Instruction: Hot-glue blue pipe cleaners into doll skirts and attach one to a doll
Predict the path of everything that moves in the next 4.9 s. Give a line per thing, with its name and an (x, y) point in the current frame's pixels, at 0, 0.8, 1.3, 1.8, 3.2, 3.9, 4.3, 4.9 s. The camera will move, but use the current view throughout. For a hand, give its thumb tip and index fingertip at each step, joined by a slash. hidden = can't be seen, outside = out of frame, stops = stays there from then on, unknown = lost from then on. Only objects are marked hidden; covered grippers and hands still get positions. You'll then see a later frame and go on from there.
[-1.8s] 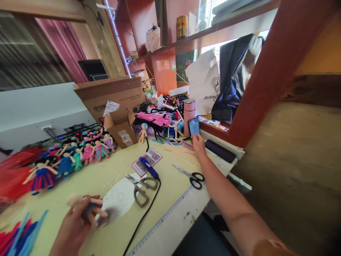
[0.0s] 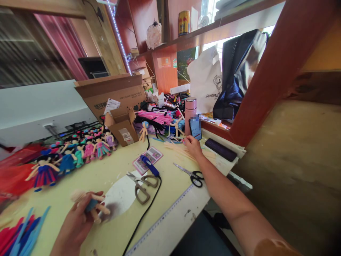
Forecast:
pipe-cleaner doll with blue top: (92, 203) (94, 198) (94, 197) (95, 200) (113, 197) stops
left hand: (97, 194)/(101, 194) (100, 197)/(104, 191) (99, 197)/(99, 194) (99, 199)/(99, 197) (111, 196)/(111, 196) (112, 198)/(111, 197) (110, 198)/(111, 194) (108, 197)/(110, 193)
right hand: (185, 138)/(184, 142) (184, 139)/(183, 142) (183, 139)/(182, 142) (160, 157)/(156, 156) (111, 191)/(113, 187) (112, 191)/(113, 188) (112, 192)/(112, 189) (113, 195)/(117, 191)

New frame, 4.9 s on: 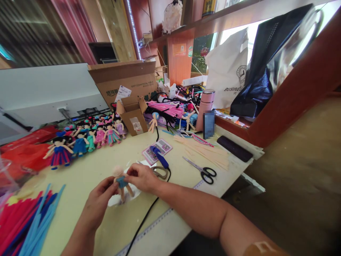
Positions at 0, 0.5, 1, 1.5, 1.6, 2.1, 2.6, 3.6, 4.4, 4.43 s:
left hand: (120, 182)/(121, 179) (123, 183)/(121, 184) (120, 181)/(121, 182) (118, 182)/(120, 182) (118, 182)/(120, 183) (119, 182)/(119, 184) (120, 182)/(121, 183) (117, 188)/(123, 189) (119, 185)/(118, 189) (119, 185)/(118, 189)

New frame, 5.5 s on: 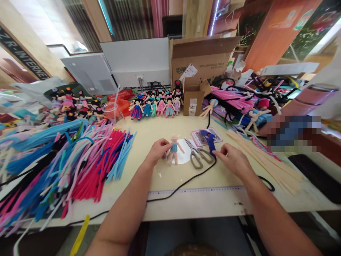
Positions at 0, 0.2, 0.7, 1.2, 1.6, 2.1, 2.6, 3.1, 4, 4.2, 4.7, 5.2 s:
blue hot glue gun: (210, 140) (211, 140) (217, 140) (221, 136) (218, 133) (217, 132) (221, 132) (220, 132) (222, 133) (228, 132) (222, 143) (221, 145)
left hand: (173, 145)/(169, 147) (173, 146)/(169, 147) (174, 147)/(171, 148) (196, 148)/(197, 144) (206, 147)/(203, 145) (206, 146)/(203, 145) (206, 146)/(202, 145) (205, 145)/(202, 144) (205, 146)/(202, 145) (204, 144)/(202, 144) (169, 137)/(169, 138) (175, 150)/(172, 155)
right hand: (213, 152)/(220, 155) (206, 146)/(211, 142) (213, 146)/(216, 148) (216, 142)/(217, 144) (216, 138)/(217, 142) (213, 137)/(216, 142) (218, 136)/(220, 142) (216, 137)/(218, 142) (218, 136)/(218, 142) (223, 137)/(222, 140) (217, 150)/(221, 150) (234, 162)/(235, 164)

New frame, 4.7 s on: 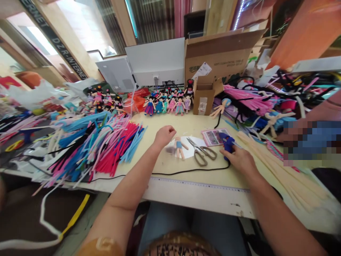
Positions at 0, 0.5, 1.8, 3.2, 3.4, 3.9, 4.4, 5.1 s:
pipe-cleaner doll with blue top: (178, 144) (180, 147) (199, 110) stops
grey-handled scissors: (200, 151) (200, 151) (200, 151) (199, 152) (197, 151) (194, 146) (193, 141) (210, 169)
light blue pipe cleaner: hidden hidden hidden hidden hidden hidden (125, 142) (172, 146)
left hand: (174, 132)/(175, 133) (179, 144)/(176, 149) (197, 111)/(195, 111) (132, 149)/(131, 148) (128, 148)/(130, 146) (131, 152)/(131, 151) (123, 148)/(124, 143) (174, 147)/(173, 145)
right hand: (221, 150)/(226, 151) (235, 162)/(237, 164) (200, 164)/(196, 166) (202, 156)/(203, 150) (199, 157)/(201, 150) (195, 150)/(196, 143) (194, 143)/(195, 139) (217, 178)/(213, 171)

